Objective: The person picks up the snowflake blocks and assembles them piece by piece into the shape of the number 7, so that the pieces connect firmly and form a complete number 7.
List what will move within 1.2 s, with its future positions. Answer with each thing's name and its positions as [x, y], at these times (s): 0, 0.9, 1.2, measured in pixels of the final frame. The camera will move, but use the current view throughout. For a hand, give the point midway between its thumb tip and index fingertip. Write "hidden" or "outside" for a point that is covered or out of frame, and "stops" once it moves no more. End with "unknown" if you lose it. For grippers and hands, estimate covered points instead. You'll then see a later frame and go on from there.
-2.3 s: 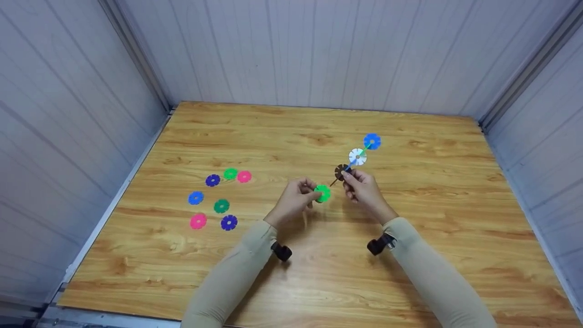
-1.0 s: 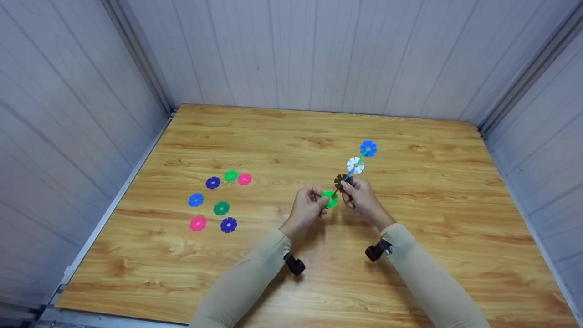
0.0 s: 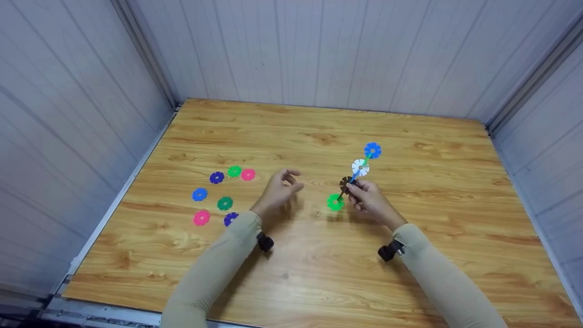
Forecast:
left hand: [298, 178] [246, 175] [251, 173]

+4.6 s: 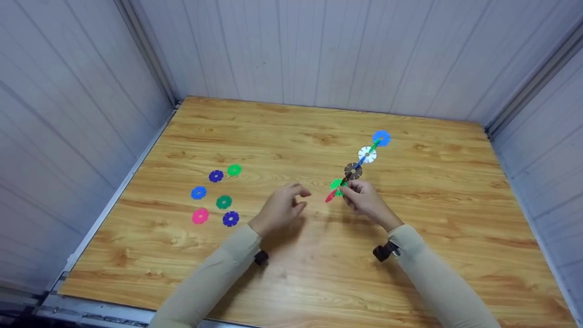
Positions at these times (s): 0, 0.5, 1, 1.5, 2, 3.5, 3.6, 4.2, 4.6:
dark blue snowflake block: [230, 219] [232, 218] [234, 218] [251, 219] [298, 203] [323, 199] [323, 198] [325, 205] [325, 205]
left hand: [304, 198] [240, 210] [233, 218] [250, 218] [295, 203] [318, 195] [318, 195] [312, 200] [276, 192]

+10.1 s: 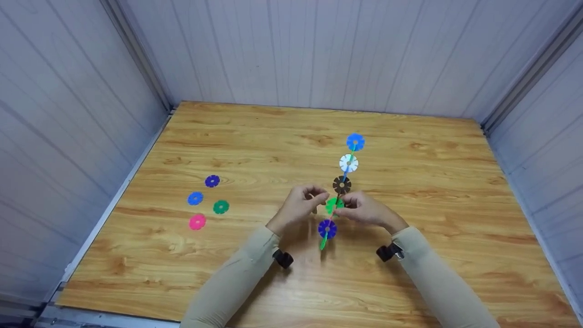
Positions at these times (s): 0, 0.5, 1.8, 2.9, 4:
multicolored snowflake block chain: [342, 186] [340, 186] [351, 205] [336, 215] [337, 222]
bright green snowflake block: [334, 205] [332, 207] [345, 227] [333, 238] [337, 246]
pink snowflake block: [331, 218] [328, 219] [342, 239] [332, 252] [337, 260]
dark blue snowflake block: [327, 229] [323, 229] [338, 249] [330, 263] [335, 271]
bright green snowflake block: [324, 241] [320, 240] [335, 263] [329, 277] [336, 287]
dark green snowflake block: [220, 207] [220, 207] hidden [317, 174] [325, 175]
left hand: [325, 192] [327, 205] [218, 205] [311, 175] [322, 174]
right hand: [333, 212] [344, 184] [362, 161] [340, 164] [336, 168]

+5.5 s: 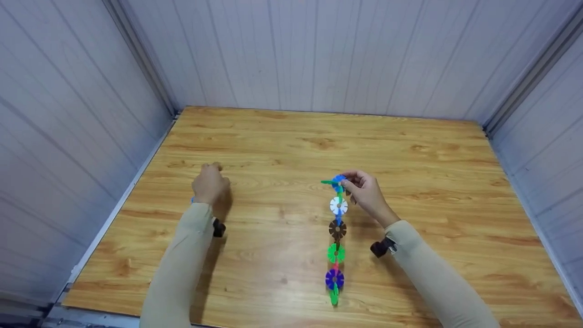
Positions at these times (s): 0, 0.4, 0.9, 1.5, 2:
dark blue snowflake block: hidden [216, 180] [234, 182] [285, 176] [309, 179]
left hand: [221, 174] [213, 185] [230, 178] [279, 173] [302, 175]

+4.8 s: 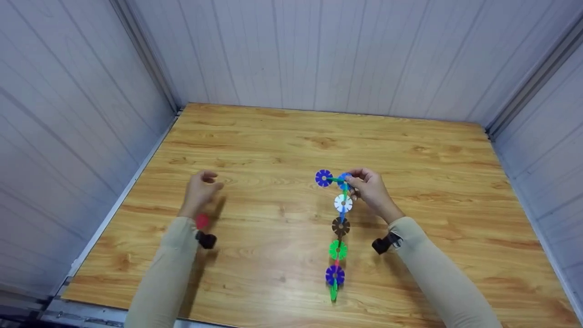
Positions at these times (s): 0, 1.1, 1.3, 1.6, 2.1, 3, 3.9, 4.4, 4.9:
bright green snowflake block: [338, 250] [329, 241] [333, 243] [334, 245] [336, 248] [338, 253] [347, 254] stops
pink snowflake block: [337, 263] [326, 255] [330, 257] [331, 258] [335, 262] [337, 267] [348, 268] stops
dark blue snowflake block: [334, 275] [322, 264] [326, 267] [328, 269] [332, 273] [335, 279] [347, 280] stops
bright green snowflake block: [334, 291] [318, 278] [324, 281] [325, 284] [331, 289] [335, 294] [348, 297] stops
dark blue snowflake block: [323, 178] [331, 168] [330, 170] [328, 174] [324, 176] [322, 181] stops
light blue snowflake block: hidden [216, 194] [224, 193] [252, 188] [301, 176] [308, 179] [314, 183] stops
left hand: [217, 179] [214, 193] [222, 192] [248, 182] [297, 176] [305, 180] [310, 184] [308, 182] [250, 190]
right hand: [343, 174] [349, 166] [347, 166] [343, 169] [333, 174] [330, 179] stops

